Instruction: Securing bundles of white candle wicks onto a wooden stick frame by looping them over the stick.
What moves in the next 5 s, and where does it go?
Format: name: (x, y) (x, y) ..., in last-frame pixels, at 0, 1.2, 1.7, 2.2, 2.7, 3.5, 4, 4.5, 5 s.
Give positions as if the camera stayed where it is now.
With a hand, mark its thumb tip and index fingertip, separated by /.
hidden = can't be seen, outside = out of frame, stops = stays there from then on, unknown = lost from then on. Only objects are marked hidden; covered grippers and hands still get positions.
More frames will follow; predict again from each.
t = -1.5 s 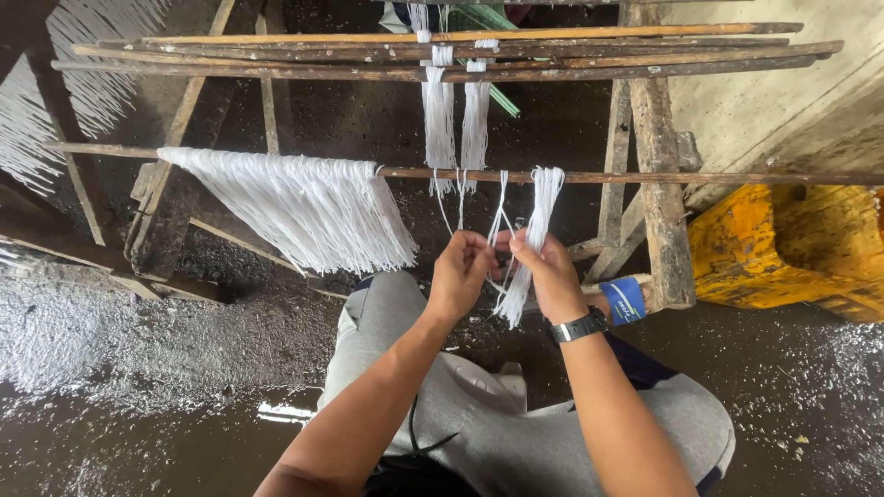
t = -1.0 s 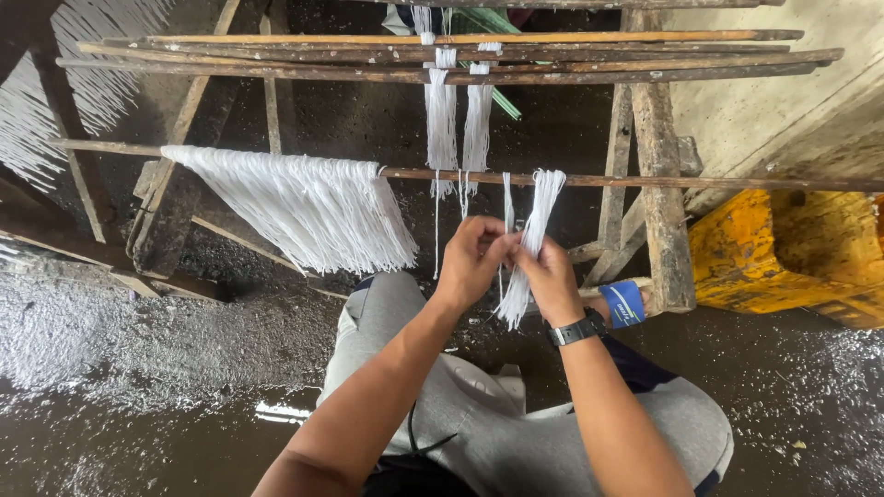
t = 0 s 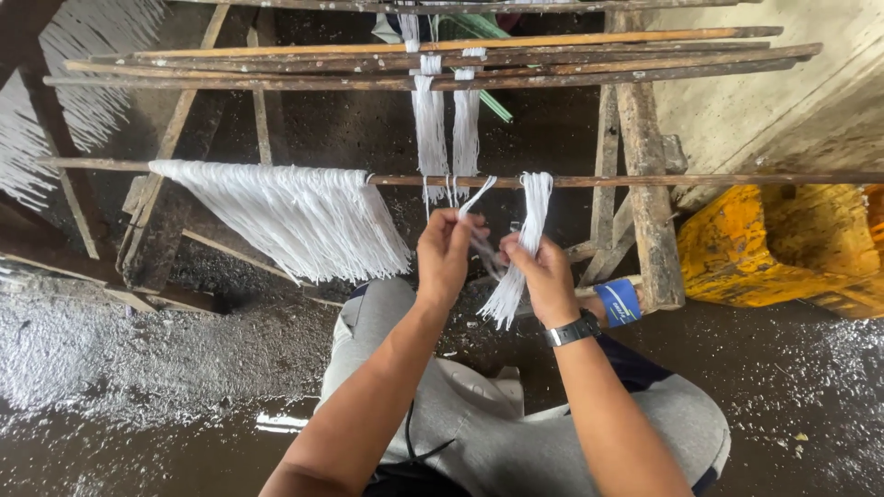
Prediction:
left hand: (471, 221)/(475, 219) (480, 267)/(484, 269) (477, 268)/(482, 269) (485, 324)/(482, 324) (459, 255)/(461, 251) (483, 280)/(492, 278) (454, 213)/(468, 216) (451, 267)/(463, 281) (478, 251)/(482, 246)
right hand: (506, 244)/(505, 238) (512, 241)/(512, 238) (495, 257)/(499, 254) (487, 260)/(491, 267) (487, 257)/(488, 259) (505, 253)/(492, 245) (515, 245)/(522, 247) (526, 244)/(532, 247) (508, 244)/(506, 243)

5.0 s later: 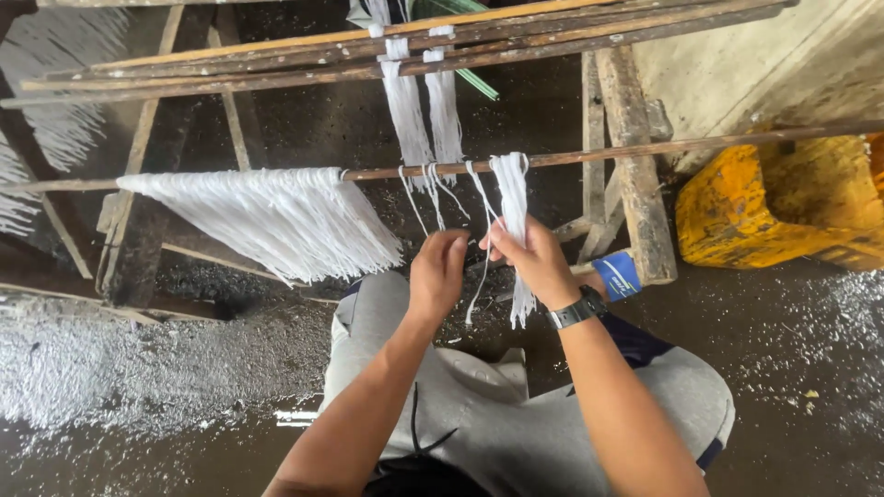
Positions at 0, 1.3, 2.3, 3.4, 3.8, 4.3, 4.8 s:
left hand: (462, 243)/(466, 237) (433, 213)/(441, 217) (470, 229)/(474, 226) (497, 276)/(493, 278) (493, 348)/(484, 346) (475, 247)/(470, 235) (480, 264)/(475, 251)
right hand: (489, 234)/(489, 233) (497, 230)/(490, 221) (515, 217)/(515, 212) (492, 232)/(504, 206) (485, 242)/(469, 241) (477, 248)/(482, 230) (494, 231)/(488, 227)

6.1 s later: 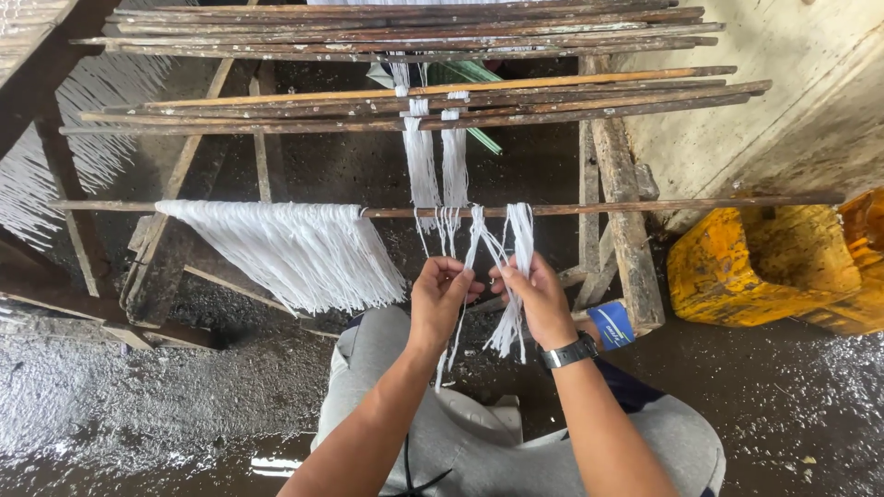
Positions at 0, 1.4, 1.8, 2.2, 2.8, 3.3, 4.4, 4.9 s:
small bundle of white candle wicks: (522, 265) (526, 266) (514, 268) (511, 269) (506, 272) (516, 269) (502, 274) (510, 280)
left hand: (468, 273)/(468, 270) (459, 261)/(460, 261) (488, 301)/(489, 298) (498, 355)/(504, 359) (482, 284)/(477, 276) (430, 263)/(437, 266) (445, 333)/(450, 328) (489, 279)/(488, 272)
right hand: (503, 269)/(506, 267) (507, 271)/(514, 258) (496, 275)/(494, 266) (493, 281)/(495, 272) (486, 284)/(486, 274) (500, 278)/(497, 268) (488, 275)/(482, 265) (494, 277)/(495, 266)

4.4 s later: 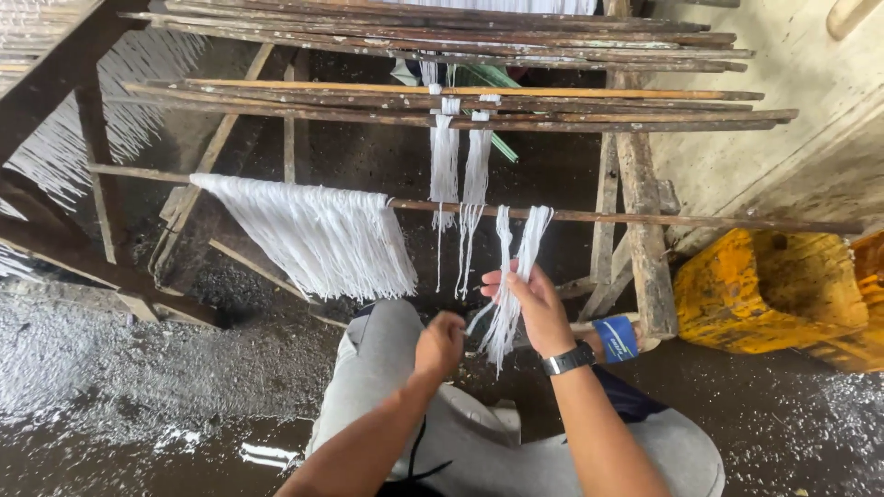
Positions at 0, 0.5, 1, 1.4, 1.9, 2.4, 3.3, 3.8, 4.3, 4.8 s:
small bundle of white candle wicks: (521, 273) (527, 279) (533, 273) (541, 274) (534, 273) (530, 280) (527, 278) (524, 277) (525, 271) (563, 270)
left hand: (455, 328)/(460, 324) (508, 277)/(507, 270) (493, 274)/(493, 274) (480, 277)/(482, 272) (494, 291)/(493, 289) (501, 264)/(499, 260) (507, 266)/(508, 268) (499, 287)/(498, 286) (517, 317)/(522, 323) (418, 258)/(427, 250)
right hand: (507, 272)/(501, 262) (513, 276)/(514, 265) (518, 272)/(520, 264) (538, 262)/(534, 265) (528, 267)/(524, 259) (513, 281)/(516, 271) (509, 280)/(509, 272) (503, 279)/(504, 269) (507, 275)/(500, 270) (560, 255)/(548, 255)

